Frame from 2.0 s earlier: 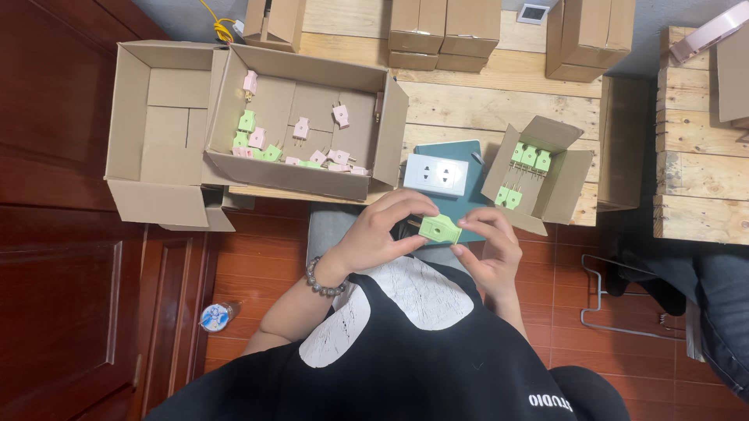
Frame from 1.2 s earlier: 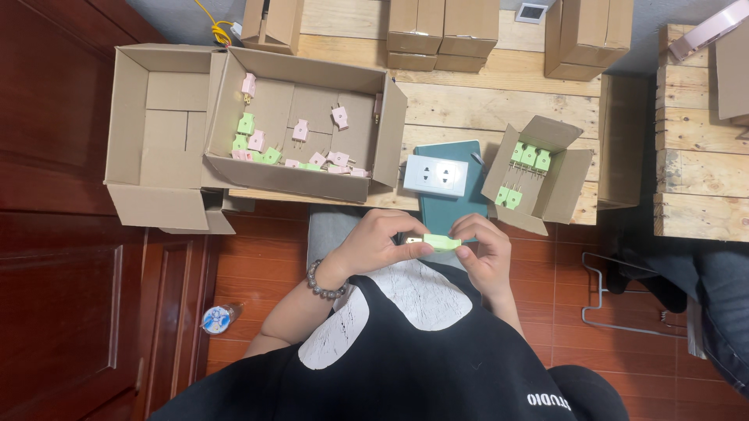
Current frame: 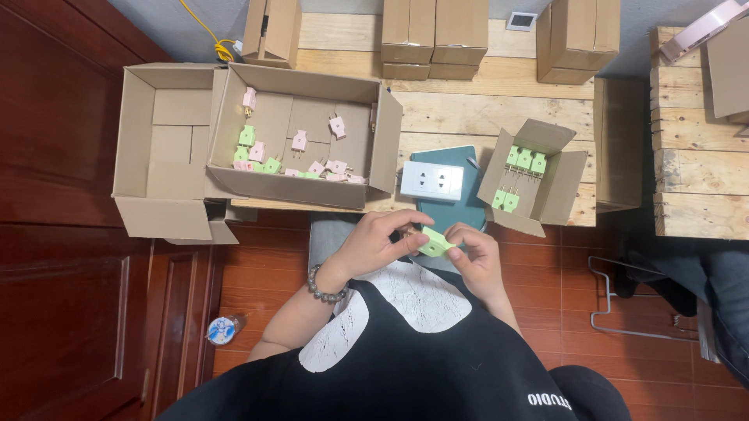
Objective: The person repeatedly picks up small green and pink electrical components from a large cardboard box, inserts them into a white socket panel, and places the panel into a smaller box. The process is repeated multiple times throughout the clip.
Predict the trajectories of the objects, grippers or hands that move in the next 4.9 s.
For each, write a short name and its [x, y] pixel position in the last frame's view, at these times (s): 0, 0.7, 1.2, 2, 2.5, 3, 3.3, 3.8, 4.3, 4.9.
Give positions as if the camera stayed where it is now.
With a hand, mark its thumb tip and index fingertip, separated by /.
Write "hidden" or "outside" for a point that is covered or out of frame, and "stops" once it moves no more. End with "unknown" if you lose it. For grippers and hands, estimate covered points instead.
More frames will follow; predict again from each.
green plug: [435, 242] [433, 237] [435, 237] [433, 235] [431, 237] [428, 238] [426, 231] hidden hidden [440, 170]
left hand: [428, 239]/[435, 224] [423, 247]/[434, 220] [429, 251]/[433, 222] [425, 247]/[432, 218] [434, 253]/[444, 223] [434, 254]/[436, 224] [434, 250]/[433, 216] [410, 182]/[408, 176] [422, 174]/[420, 179] [432, 173]/[443, 169]
right hand: [448, 244]/[447, 258] [445, 242]/[444, 255] [456, 236]/[448, 258] [451, 235]/[447, 255] [434, 234]/[437, 250] [442, 253]/[452, 217] [441, 242]/[439, 220] [415, 222]/[420, 192] [412, 230]/[422, 191] [411, 233]/[425, 189]

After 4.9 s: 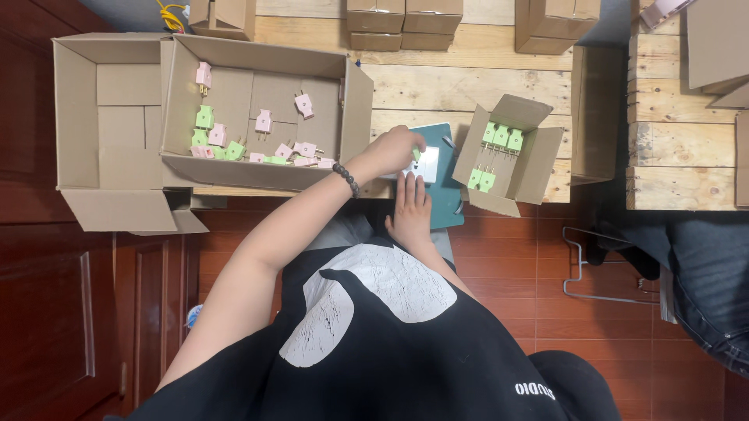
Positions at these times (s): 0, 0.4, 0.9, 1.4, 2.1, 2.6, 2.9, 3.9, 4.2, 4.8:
green plug: [417, 153] hidden hidden hidden hidden [415, 191] [508, 164] [495, 187] [490, 196] [490, 196]
green plug: [204, 117] [204, 117] [204, 117] [204, 117] [204, 117] [204, 117] [204, 117] [204, 117] [215, 112] [231, 106]
left hand: [408, 157]/[420, 152] [418, 167]/[418, 169] [421, 166]/[425, 152] [396, 156]/[400, 157] [402, 154]/[403, 151] [419, 200]/[425, 177] [400, 208]/[406, 184] [275, 179]/[277, 166] [202, 118]/[205, 115] [225, 107]/[221, 99]
right hand: [389, 219]/[402, 173] [390, 222]/[403, 186] [388, 219]/[405, 178] [390, 220]/[404, 171] [390, 221]/[404, 174] [429, 189]/[429, 177] [505, 171]/[508, 159] [505, 170]/[505, 168] [429, 224]/[433, 203] [417, 237]/[424, 220]

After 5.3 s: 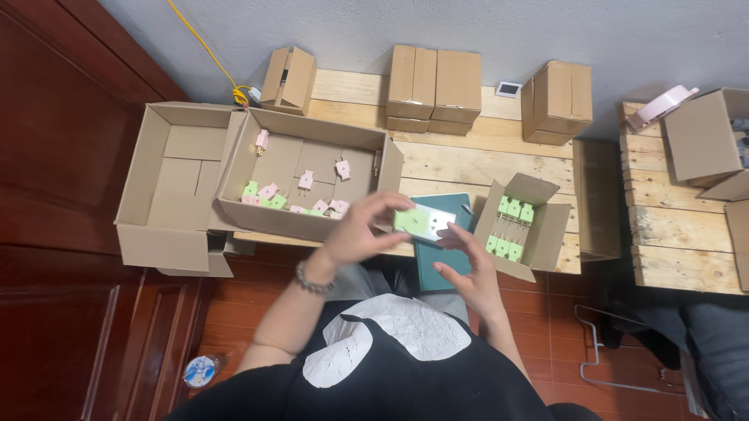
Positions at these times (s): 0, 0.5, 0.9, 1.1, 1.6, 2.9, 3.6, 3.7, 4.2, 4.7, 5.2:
green plug: [411, 220] [445, 258] [439, 258] [439, 261] [434, 249] [445, 257] [440, 256] [441, 266] [448, 260] [445, 267] [434, 268]
left hand: [409, 237]/[411, 206] [435, 260]/[448, 241] [429, 266]/[435, 242] [431, 276]/[432, 255] [428, 260]/[431, 236] [445, 274]/[445, 240] [441, 275]/[443, 241] [447, 282]/[451, 250] [437, 275]/[443, 242] [444, 279]/[451, 253] [439, 286]/[442, 256]
right hand: [433, 265]/[447, 224] [438, 272]/[453, 253] [454, 272]/[458, 249] [461, 275]/[458, 251] [454, 261]/[454, 237] [459, 267]/[453, 250] [444, 265]/[451, 246] [434, 269]/[443, 249] [456, 270]/[465, 253] [433, 273]/[441, 252] [448, 274]/[448, 254]

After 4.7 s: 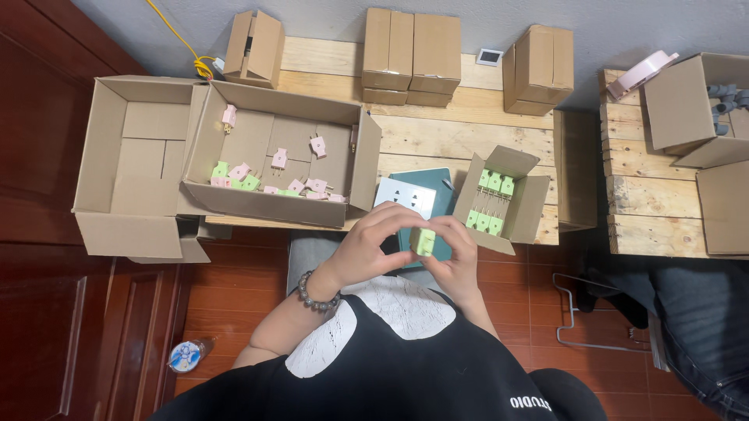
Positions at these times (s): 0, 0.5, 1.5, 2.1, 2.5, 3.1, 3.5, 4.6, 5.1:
green plug: [425, 242] [413, 243] [420, 240] [412, 217] [409, 205] [406, 192] [405, 184] hidden hidden
left hand: [424, 254]/[430, 227] [419, 261]/[421, 230] [417, 257]/[424, 225] [407, 230]/[415, 206] [385, 195]/[388, 188] [393, 202]/[394, 192] [406, 194]/[406, 177] [416, 194]/[415, 193] [416, 196]/[417, 196]
right hand: [413, 248]/[421, 226] [428, 249]/[429, 228] [424, 253]/[435, 229] [416, 230]/[426, 221] [391, 239]/[400, 207] [390, 247]/[403, 209] [389, 248]/[402, 209] [390, 254]/[402, 214] [390, 252]/[403, 208]

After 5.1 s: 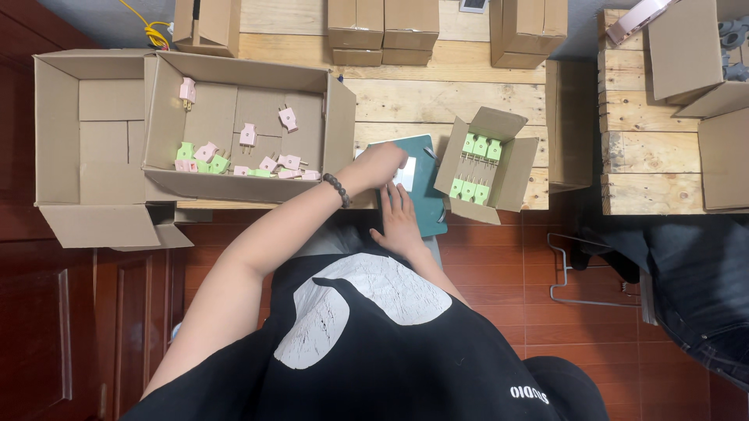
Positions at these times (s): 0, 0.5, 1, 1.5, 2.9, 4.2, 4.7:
green plug: hidden hidden hidden [386, 146] [367, 157] [459, 180] [456, 188]
left hand: [394, 171]/[396, 171] [401, 170]/[398, 175] [395, 174]/[394, 172] [384, 156]/[393, 143] [375, 171]/[368, 151] [348, 217]/[349, 203] [257, 180]/[255, 166]
right hand: [371, 231]/[382, 184] [371, 231]/[383, 192] [372, 231]/[382, 190] [372, 227]/[382, 184] [360, 233]/[381, 188] [455, 189]/[456, 177] [458, 185]/[466, 175]

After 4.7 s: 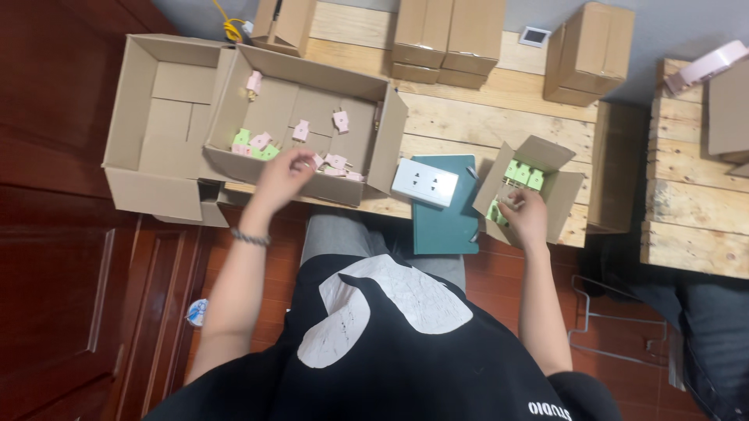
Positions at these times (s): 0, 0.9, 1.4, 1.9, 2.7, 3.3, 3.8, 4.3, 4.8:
green plug: [241, 138] [241, 138] [272, 109] [294, 108] [303, 156] [442, 219] [447, 236] [440, 246] [429, 245]
large open cardboard box of pink and green plugs: [304, 125] [304, 125] [304, 125] [303, 109] [311, 126] [302, 134] stops
left hand: [314, 170]/[315, 156] [281, 149]/[277, 148] [293, 120]/[273, 112] [305, 112]/[279, 98] [314, 162]/[292, 150] [434, 234]/[435, 205] [432, 239]/[440, 216] [432, 254]/[424, 228] [416, 244]/[426, 223]
right hand: [499, 207]/[509, 198] [436, 257]/[438, 254] [429, 253]/[430, 251] [430, 254]/[430, 251] [424, 254]/[425, 251] [444, 232]/[460, 200] [456, 242]/[472, 222] [447, 248]/[449, 242] [440, 255]/[452, 234]

